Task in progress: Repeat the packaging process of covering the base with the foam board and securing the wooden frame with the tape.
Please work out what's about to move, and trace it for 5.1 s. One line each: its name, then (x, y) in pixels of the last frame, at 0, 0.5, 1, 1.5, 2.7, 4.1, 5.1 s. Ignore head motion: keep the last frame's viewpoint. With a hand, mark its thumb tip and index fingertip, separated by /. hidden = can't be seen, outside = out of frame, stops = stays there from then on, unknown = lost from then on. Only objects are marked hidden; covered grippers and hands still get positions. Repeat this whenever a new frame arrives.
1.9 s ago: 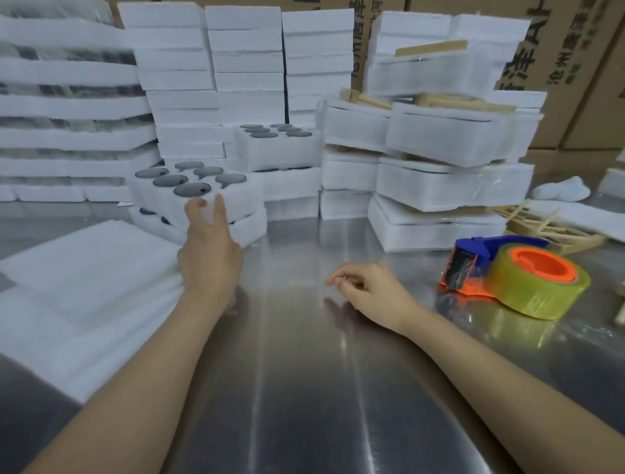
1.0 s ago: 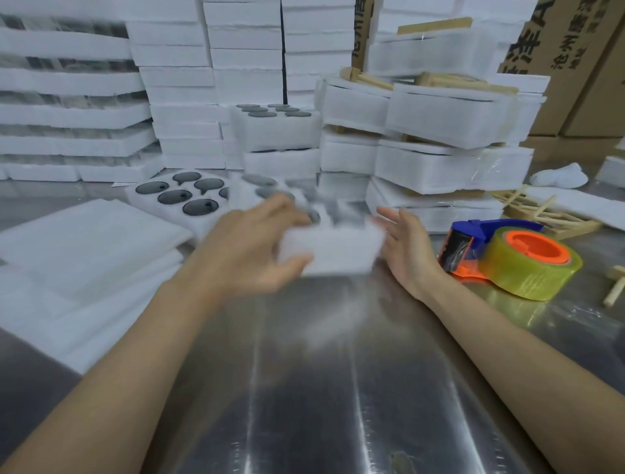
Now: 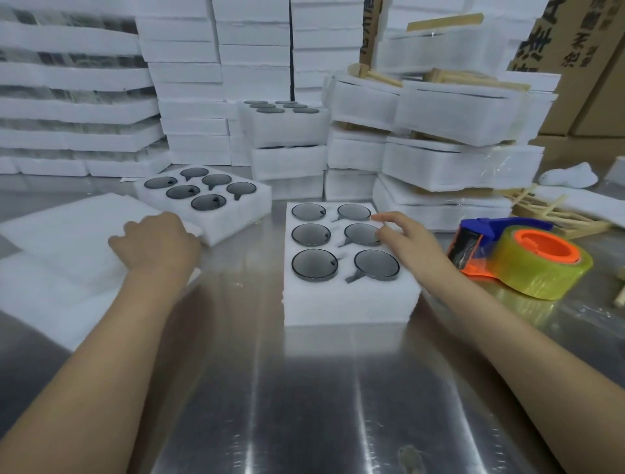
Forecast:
white foam base with six cups: (347, 264) (360, 297) (346, 300) (348, 301) (356, 299) (348, 303) (348, 304)
white foam board: (83, 233) (321, 234) (338, 243) (345, 244) (357, 243) (349, 264) (349, 266)
wooden frame with three pegs: (620, 285) (620, 285) (620, 285) (620, 285) (620, 285) (336, 229) (336, 231)
left hand: (180, 235)/(162, 233) (381, 274)/(375, 256) (295, 240)/(309, 242) (307, 238)/(315, 227) (310, 242)/(312, 217) (304, 236)/(316, 218) (306, 231)/(305, 211)
right hand: (377, 227)/(368, 214) (377, 228)/(368, 217) (372, 227)/(363, 220) (371, 230)/(364, 225) outside (378, 212)/(364, 201) (350, 249)/(355, 253)

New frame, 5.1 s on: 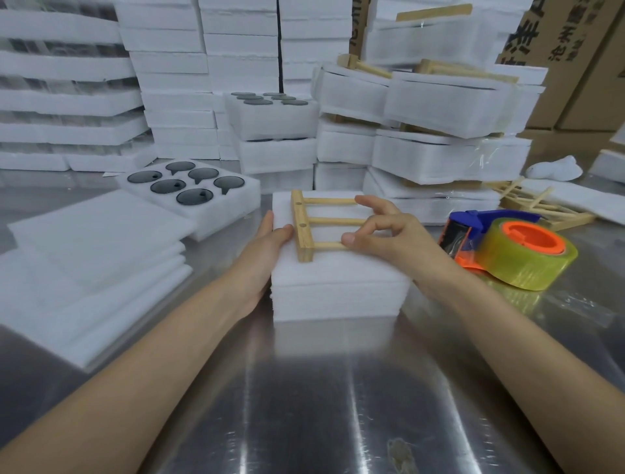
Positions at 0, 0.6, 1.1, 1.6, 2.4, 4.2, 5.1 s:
white foam board: (337, 259) (336, 255) (346, 248) stops
blue and orange tape dispenser: (509, 247) (504, 248) (458, 170) (398, 197) (462, 183) (444, 214) (497, 219)
left hand: (295, 225)/(294, 205) (295, 225)/(302, 207) (246, 180)/(262, 182) (295, 147)/(338, 196) (163, 126)/(175, 150) (357, 196)/(347, 185) (409, 211)/(399, 220)
right hand: (339, 242)/(344, 247) outside (489, 186)/(471, 176) (427, 242)/(418, 184) (488, 201)/(492, 154) (435, 234)/(421, 223) (529, 230)/(521, 183)

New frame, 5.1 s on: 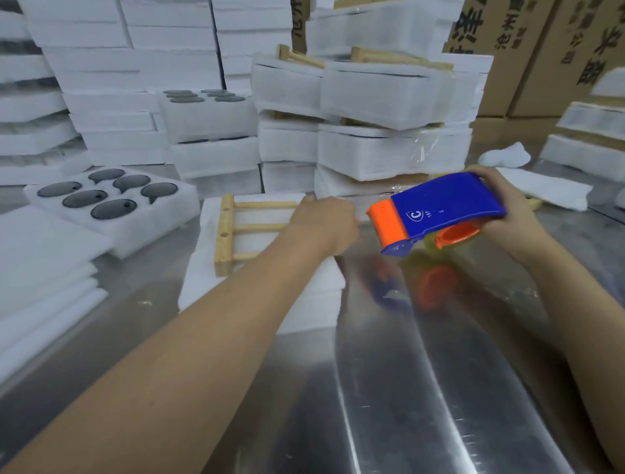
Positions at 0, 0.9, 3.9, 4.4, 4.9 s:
white foam base with six cups: (305, 308) (305, 308) (284, 290) (294, 305) (263, 244)
white foam board: (256, 246) (256, 246) (257, 239) (277, 243) (240, 206)
wooden frame with three pegs: (246, 230) (246, 230) (252, 198) (270, 206) (227, 185)
blue and orange tape dispenser: (437, 213) (470, 233) (461, 233) stops
left hand: (350, 210)/(343, 220) (350, 226)/(352, 233) (181, 196)/(231, 206) (193, 210)/(233, 229) (158, 223)/(210, 219)
right hand: (473, 221)/(461, 173) (489, 223)/(494, 232) (326, 185)/(275, 211) unknown

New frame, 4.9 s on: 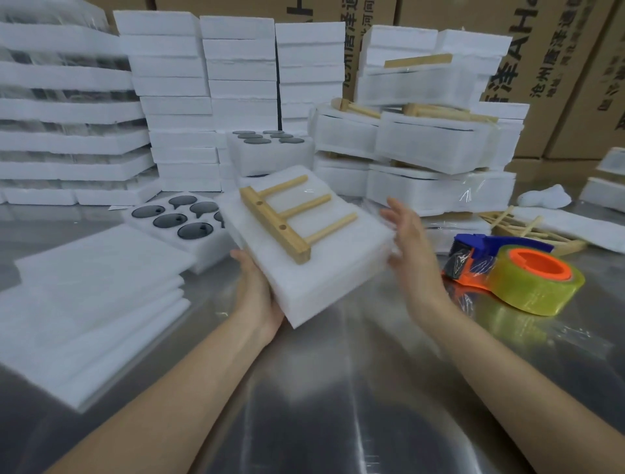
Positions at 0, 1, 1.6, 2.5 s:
white foam base with six cups: (317, 269) (376, 29) (374, 79) (374, 79)
white foam board: (308, 235) outside (372, 55) (372, 55)
wooden frame with three pegs: (293, 215) outside (357, 44) (357, 44)
left hand: (238, 246)/(276, 244) (302, 248)/(330, 267) (305, 252)/(318, 267) (225, 266)/(226, 255)
right hand: (391, 211)/(380, 192) (405, 73)/(428, 11) (367, 148)/(340, 132) (354, 275)/(336, 276)

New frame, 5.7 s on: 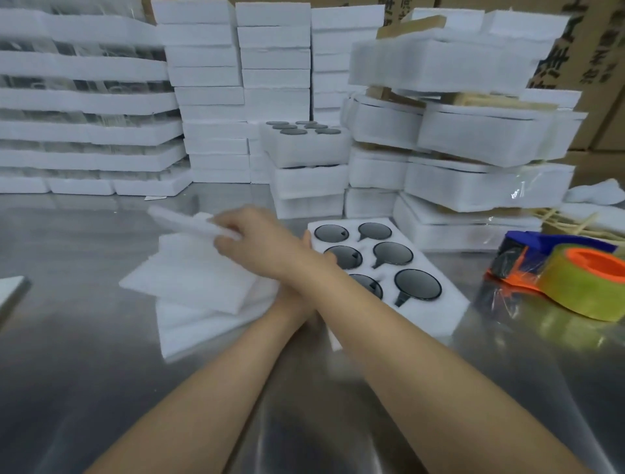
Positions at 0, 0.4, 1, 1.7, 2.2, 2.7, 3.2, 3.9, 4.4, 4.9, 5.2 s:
white foam base with six cups: hidden (385, 296) (391, 312) (378, 313) (377, 314) (381, 313) stops
white foam board: (195, 225) (399, 210) (381, 255) (385, 261) (388, 264) (401, 262) (407, 260) stops
blue and orange tape dispenser: (564, 274) (564, 274) (564, 274) (564, 274) (564, 274) (557, 272) (540, 199) (433, 216) (472, 212) (500, 221) (493, 221)
right hand: (219, 239)/(212, 233) (433, 214)/(482, 160) (431, 233)/(430, 213) (407, 260)/(400, 239) (403, 261)/(395, 242) (580, 253)/(611, 264) (566, 206)/(530, 212) (444, 222)/(449, 210) (496, 221)/(514, 167) (522, 219)/(564, 170) (519, 235)/(535, 183)

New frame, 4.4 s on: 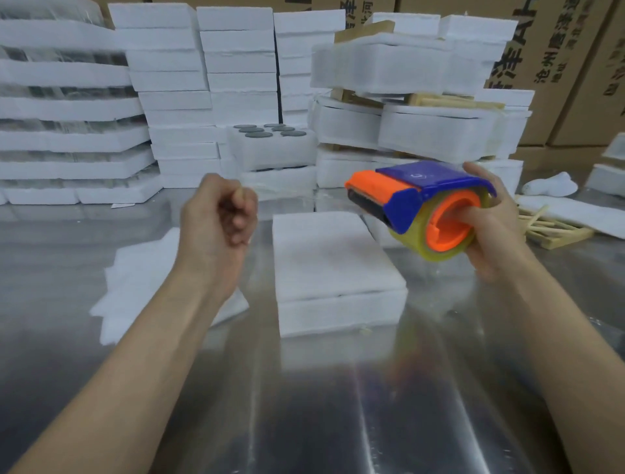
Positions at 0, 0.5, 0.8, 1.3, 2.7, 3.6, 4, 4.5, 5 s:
blue and orange tape dispenser: (425, 207) (454, 215) (448, 215) (444, 230) (447, 238) (492, 238) (488, 234) (482, 231) (544, 264)
left hand: (236, 184)/(236, 198) (208, 203)/(201, 217) (210, 200)/(193, 220) (234, 253)/(224, 273) (361, 311)/(350, 239) (381, 221)/(350, 237) (405, 234)/(402, 242) (408, 247)/(412, 253) (404, 240)/(412, 245)
right hand: (447, 215)/(461, 163) (472, 212)/(507, 164) (472, 228)/(483, 178) (478, 240)/(471, 195) (476, 249)/(471, 195) (532, 245)/(521, 200) (528, 234)/(517, 189) (522, 226)/(510, 180) (583, 254)/(593, 260)

